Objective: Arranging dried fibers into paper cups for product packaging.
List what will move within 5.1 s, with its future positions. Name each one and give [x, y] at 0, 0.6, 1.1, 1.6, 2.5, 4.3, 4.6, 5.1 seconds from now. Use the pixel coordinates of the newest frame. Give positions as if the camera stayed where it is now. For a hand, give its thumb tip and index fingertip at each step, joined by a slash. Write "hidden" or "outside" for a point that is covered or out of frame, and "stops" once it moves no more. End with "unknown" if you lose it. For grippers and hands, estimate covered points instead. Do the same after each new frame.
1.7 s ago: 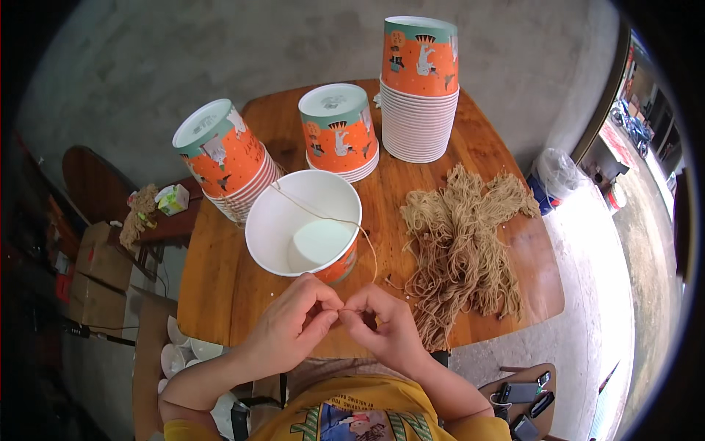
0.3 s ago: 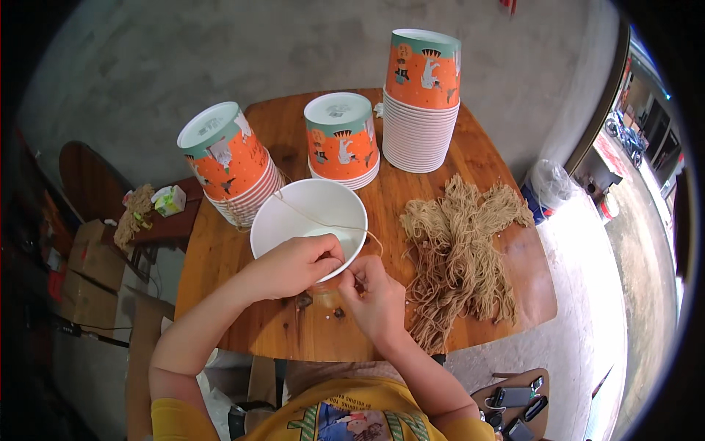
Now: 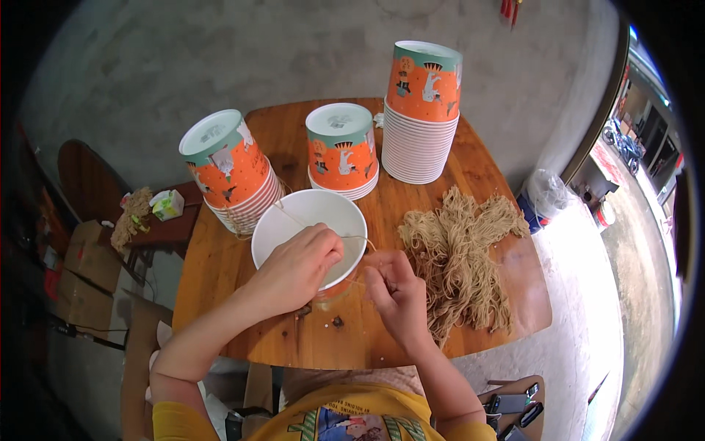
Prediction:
orange printed paper cup: [310, 237] [323, 242] stops
strand of jute twine: [348, 236] [326, 237] [351, 236] [353, 242] [316, 235] [323, 240] [321, 242] [323, 236]
left hand: [336, 256]/[336, 254] [356, 273]/[362, 256] [361, 257]/[364, 258] [373, 271]/[379, 272] [371, 260]/[377, 267] [363, 277]/[357, 270] [364, 277]/[357, 270] [369, 276]/[375, 248]
right hand: [365, 273]/[371, 263] [359, 259]/[356, 262] [385, 275]/[387, 263] [380, 248]/[373, 243] [367, 285]/[368, 274] [376, 283]/[383, 278] [375, 285]/[385, 280] [385, 274]/[390, 273]

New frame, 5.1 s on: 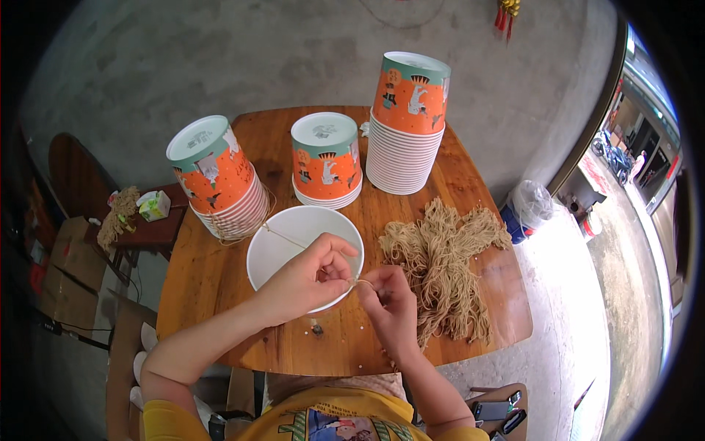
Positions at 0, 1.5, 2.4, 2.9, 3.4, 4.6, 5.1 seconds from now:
orange printed paper cup: [305, 254] [305, 254] [309, 249] [310, 245] [333, 245] [323, 255] [178, 145]
strand of jute twine: [302, 246] [298, 249] [304, 244] [331, 261] [344, 263] [360, 228] [285, 195]
left hand: [346, 287]/[352, 259] [339, 284]/[340, 281] [340, 284]/[337, 276] [301, 305]/[302, 293] [319, 311]/[322, 311] [255, 278]/[253, 261] [182, 212]/[106, 140]
right hand: [362, 284]/[367, 283] [358, 295]/[369, 284] [353, 304]/[361, 296] [350, 323]/[356, 314] [331, 319]/[334, 314] [362, 248]/[364, 247] [258, 115]/[256, 121]

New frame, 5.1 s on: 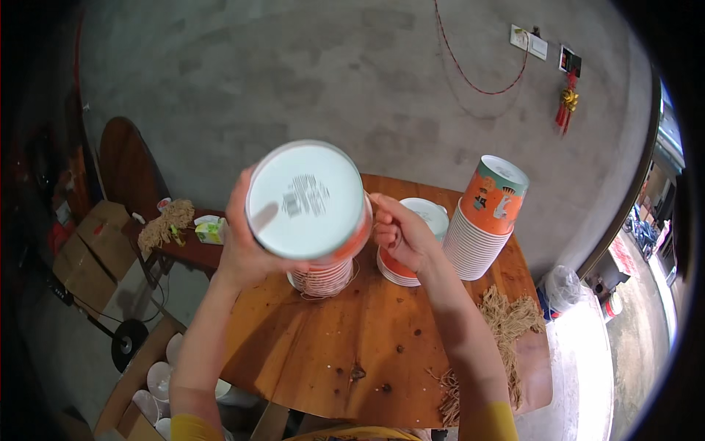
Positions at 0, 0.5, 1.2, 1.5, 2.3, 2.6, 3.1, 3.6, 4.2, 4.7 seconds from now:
orange printed paper cup: [310, 205] [315, 206] [312, 220] stops
orange printed paper cup: [424, 226] [424, 226] [424, 226] [424, 226] [424, 217] [420, 175] [447, 298] [421, 309] stops
strand of jute twine: [396, 274] [341, 239] [352, 269] hidden hidden hidden hidden hidden hidden hidden
left hand: [309, 273]/[242, 176] [318, 204]/[281, 148] [313, 223]/[276, 175] [396, 253]/[385, 213] [419, 212]/[394, 189] [397, 175]/[366, 161] [403, 353]/[377, 312] [396, 349]/[413, 341] [392, 400]/[406, 383] [393, 391]/[395, 383]
right hand: [384, 197]/[380, 201] [371, 221]/[361, 217] [363, 293]/[366, 286] outside/[424, 437] [429, 368]/[419, 380] [450, 317]/[442, 316] [455, 341]/[457, 329] [442, 372]/[445, 365] [393, 398]/[394, 387] [406, 389]/[398, 387]

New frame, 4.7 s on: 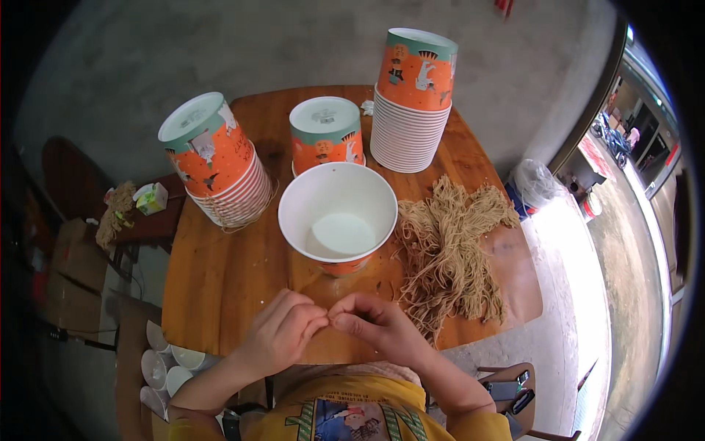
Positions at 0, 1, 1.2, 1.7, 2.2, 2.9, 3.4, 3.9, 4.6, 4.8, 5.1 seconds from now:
orange printed paper cup: [337, 217] [337, 217] [337, 217] [337, 217] [338, 216] [330, 222] [333, 222] [320, 224] [329, 230] stops
strand of jute twine: [391, 298] [343, 299] [349, 300] [340, 303] [354, 290] [357, 271] [359, 264] [370, 257] [372, 243] [381, 245] [375, 239]
left hand: [325, 323]/[319, 313] [338, 299]/[335, 288] [341, 295]/[338, 305] [339, 308]/[332, 309] [324, 268]/[324, 255] [339, 276]/[354, 256] [344, 267]/[354, 250] [350, 254]/[347, 255] [361, 254]/[369, 244] [368, 252]/[373, 250] [372, 256]/[373, 256]
right hand: [336, 319]/[328, 317] [352, 302]/[353, 303] [352, 303]/[355, 304] [347, 306]/[346, 303] [351, 298]/[358, 296] [356, 275]/[365, 276] [357, 269]/[363, 270] [371, 264]/[379, 259] [379, 237]/[375, 241] [393, 228]/[384, 240] [394, 200]/[375, 210]

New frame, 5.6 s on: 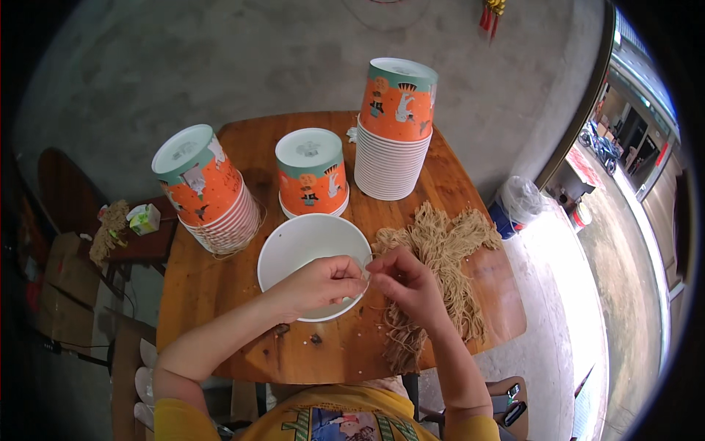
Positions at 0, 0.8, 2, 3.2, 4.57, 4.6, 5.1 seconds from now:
strand of jute twine: [367, 275] [361, 289] [370, 293] [380, 288] [367, 299] stops
left hand: [364, 286]/[360, 288] [358, 279]/[364, 275] [360, 294]/[355, 288] [366, 294]/[369, 266] [358, 288]/[360, 286] stops
right hand: [373, 275]/[371, 269] [368, 298]/[368, 291] [369, 299]/[377, 294] [383, 296]/[395, 284] [372, 305]/[380, 302] [371, 306]/[378, 303] [363, 315]/[367, 315]

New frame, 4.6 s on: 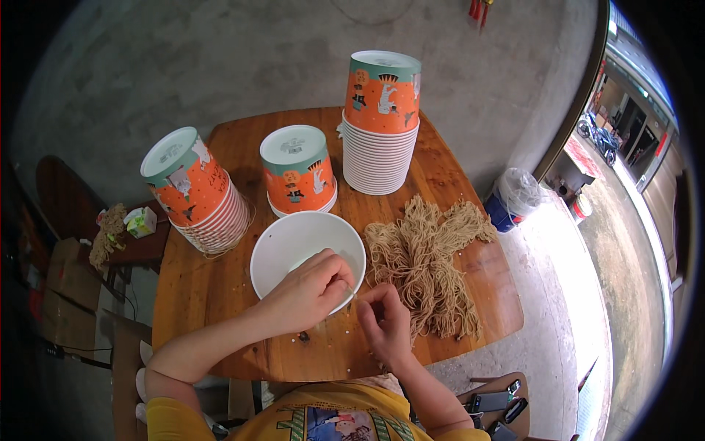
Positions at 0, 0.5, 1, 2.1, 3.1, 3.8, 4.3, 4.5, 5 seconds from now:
orange printed paper cup: [307, 258] [305, 257] [297, 257] [336, 262] [341, 262] [335, 258] [323, 248] [313, 248] [294, 264]
strand of jute twine: [352, 297] [349, 299] [334, 300] [311, 329] [309, 332] [347, 331] [278, 331] [286, 330] [319, 245]
left hand: [343, 285]/[344, 283] [343, 281]/[344, 280] [332, 285]/[334, 280] [311, 309]/[318, 311] [312, 308]/[313, 308] [301, 300]/[303, 303] [275, 280]/[277, 289] [322, 337]/[325, 315] [263, 278]/[248, 280]
right hand: [358, 303]/[365, 300] [349, 312]/[354, 312] [331, 318]/[334, 321] [309, 348]/[308, 342] [309, 357]/[307, 352] [290, 361]/[294, 356] [283, 377]/[276, 369] [293, 391]/[275, 391] [412, 247]/[406, 269]

